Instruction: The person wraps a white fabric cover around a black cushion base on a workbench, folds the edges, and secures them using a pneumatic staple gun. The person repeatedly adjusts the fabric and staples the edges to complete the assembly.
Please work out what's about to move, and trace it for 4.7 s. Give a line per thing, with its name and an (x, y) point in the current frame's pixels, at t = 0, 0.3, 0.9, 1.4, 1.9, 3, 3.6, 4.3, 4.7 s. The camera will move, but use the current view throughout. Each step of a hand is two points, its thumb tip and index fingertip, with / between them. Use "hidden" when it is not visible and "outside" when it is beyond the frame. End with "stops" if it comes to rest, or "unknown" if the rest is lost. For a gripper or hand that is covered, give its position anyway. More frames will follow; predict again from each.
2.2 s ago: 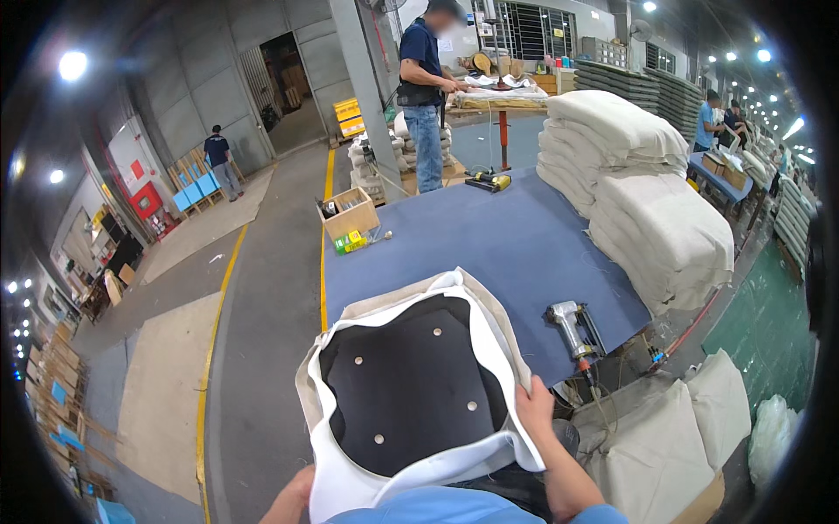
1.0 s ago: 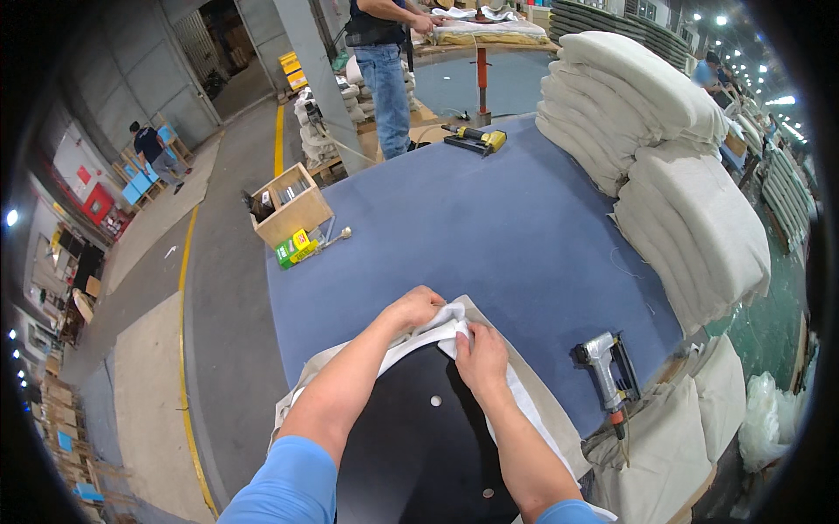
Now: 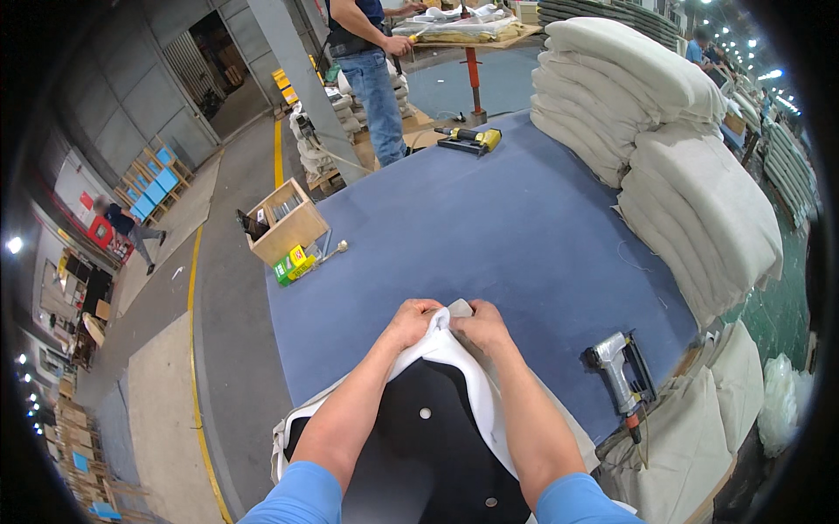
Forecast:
left hand: (443, 312)/(446, 314) (434, 327)/(443, 323) (433, 315)/(428, 332) (438, 328)/(439, 324) (435, 317)/(435, 324) (438, 313)/(442, 314) stops
right hand: (458, 310)/(465, 308) (453, 310)/(456, 316) (451, 304)/(455, 312) (454, 304)/(458, 304) (454, 312)/(456, 294) (445, 311)/(437, 309) (450, 319)/(440, 320) (446, 318)/(436, 318) (461, 342)/(441, 341)

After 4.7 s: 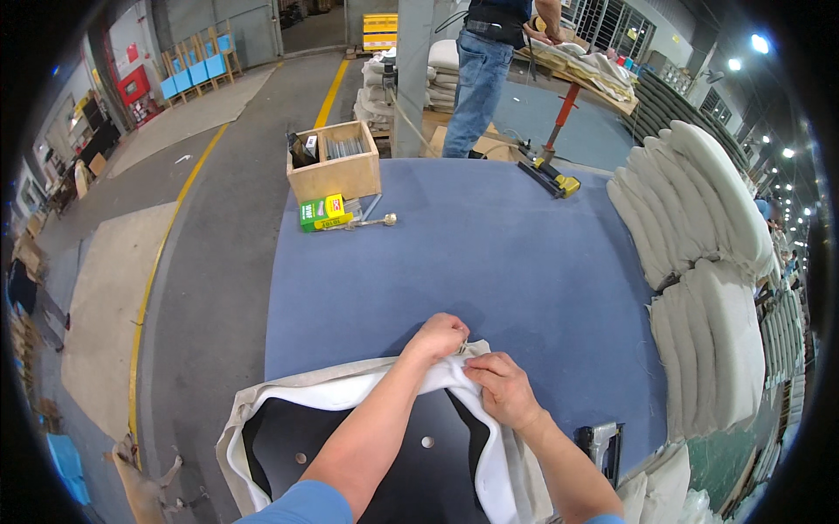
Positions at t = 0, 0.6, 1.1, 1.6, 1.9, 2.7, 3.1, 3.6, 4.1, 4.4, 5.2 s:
left hand: (467, 334)/(467, 334) (474, 368)/(466, 319) (471, 367)/(463, 326) (470, 366)/(462, 331) (469, 367)/(462, 332) (468, 367)/(463, 331) (469, 363)/(463, 327) (466, 345)/(464, 343) (455, 350)/(452, 343) (455, 342)/(454, 338) (472, 356)/(470, 355)
right hand: (485, 380)/(467, 373) (477, 345)/(474, 336) (478, 347)/(481, 344) (477, 350)/(471, 346) (477, 351)/(468, 348) (471, 350)/(464, 348) (467, 351)/(470, 347) (464, 351)/(472, 339) (463, 348)/(468, 336) (462, 348)/(465, 347) (486, 365)/(485, 362)

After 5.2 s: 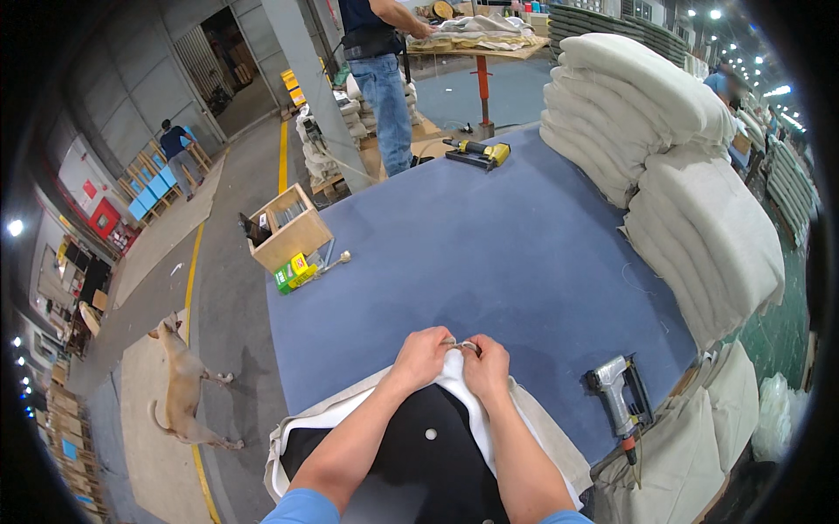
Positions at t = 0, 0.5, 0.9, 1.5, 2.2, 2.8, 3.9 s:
left hand: (447, 343)/(448, 342) (443, 355)/(452, 348) (437, 364)/(455, 353) (435, 366)/(457, 351) (447, 361)/(458, 354) (441, 363)/(456, 359) (441, 369)/(454, 362)
right hand: (466, 346)/(466, 344) (472, 356)/(470, 355) (471, 364)/(471, 358) (472, 366)/(470, 358) (470, 367)/(470, 364) (467, 371)/(470, 369) (469, 376)/(472, 373)

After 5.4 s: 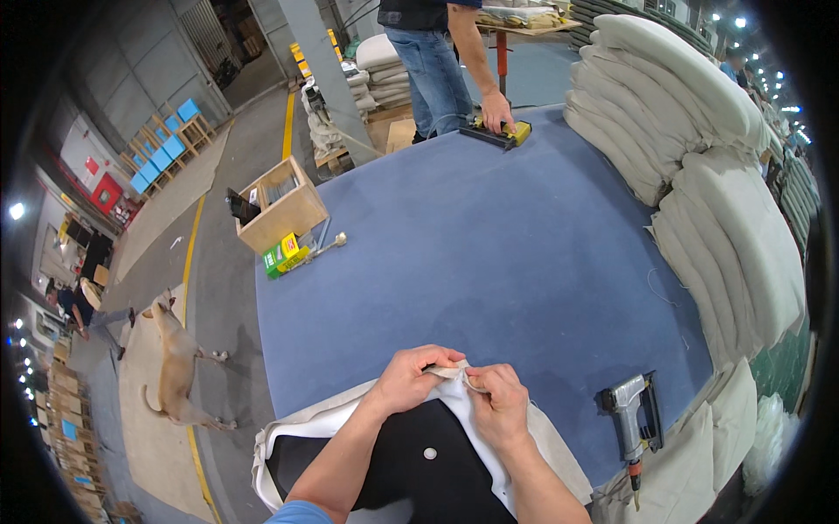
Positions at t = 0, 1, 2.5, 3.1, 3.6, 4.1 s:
silver pneumatic staple gun: (631, 413) (631, 413) (632, 390) (508, 339) (507, 340) (587, 316)
left hand: (447, 373)/(455, 368) (447, 348)/(459, 354) (469, 367)/(477, 353) (474, 371)/(479, 353) (474, 374)/(479, 354) (473, 364)/(478, 328)
right hand: (471, 385)/(474, 384) (468, 390)/(465, 388) (628, 405)/(644, 387) (528, 345)/(471, 340) (521, 341)/(470, 343) (594, 334)/(566, 299)

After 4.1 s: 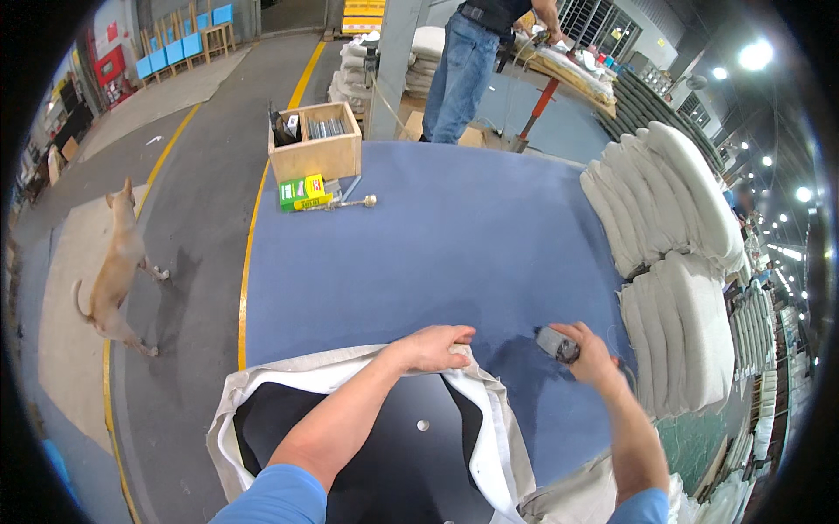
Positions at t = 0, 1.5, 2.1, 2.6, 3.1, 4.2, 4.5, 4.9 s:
black seat cushion with white fabric cover: (370, 456) outside outside outside outside outside (398, 463) (437, 397)
silver pneumatic staple gun: (564, 347) (627, 490) (627, 490) (627, 490) (627, 490) (627, 490) (569, 385) (556, 385)
right hand: (566, 362)/(553, 329) (597, 429)/(621, 391) (684, 493)/(632, 516) (700, 425)/(656, 461) (617, 483)/(595, 498) (646, 434)/(641, 427) (566, 389)/(573, 378) (547, 400)/(555, 384)

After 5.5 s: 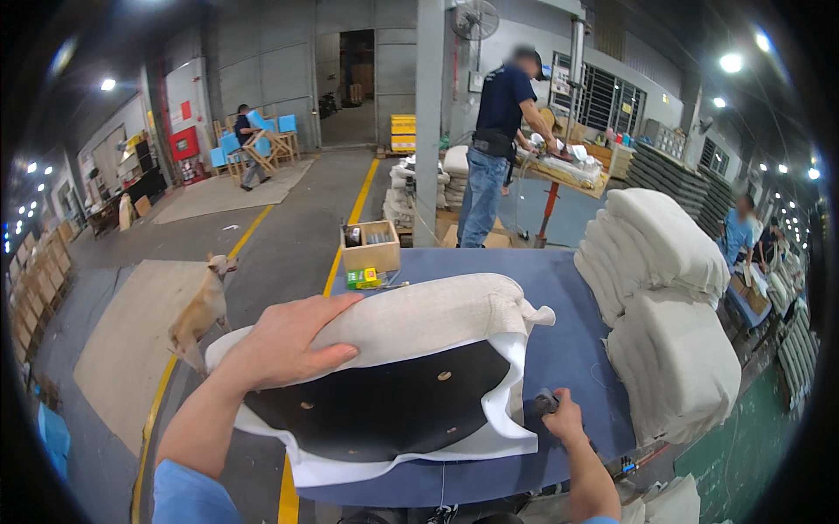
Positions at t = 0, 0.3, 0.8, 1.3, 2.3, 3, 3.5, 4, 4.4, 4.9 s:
black seat cushion with white fabric cover: (380, 380) (383, 416) (384, 420) (376, 415) (306, 406) (409, 456) (475, 483) (397, 441) (363, 448) (363, 422)
silver pneumatic staple gun: (547, 405) (600, 431) (511, 471) (445, 434) (559, 417) (546, 426) (546, 426) (546, 426) (546, 426) hidden
left hand: (355, 351)/(359, 298) (384, 377)/(387, 317) (400, 376)/(403, 311) (395, 375)/(404, 311) (269, 395)/(246, 348) (452, 402)/(457, 400) (432, 450)/(412, 441) (323, 432)/(317, 430) (308, 442)/(309, 442) (316, 380)/(305, 366)
right hand: (550, 413)/(560, 393) (596, 434)/(607, 418) (489, 484)/(524, 423) (413, 445)/(448, 394) (555, 430)/(571, 402) (559, 427)/(545, 390) (594, 494)/(591, 480) (520, 410)/(530, 394) (409, 467)/(424, 430) outside/(321, 498)

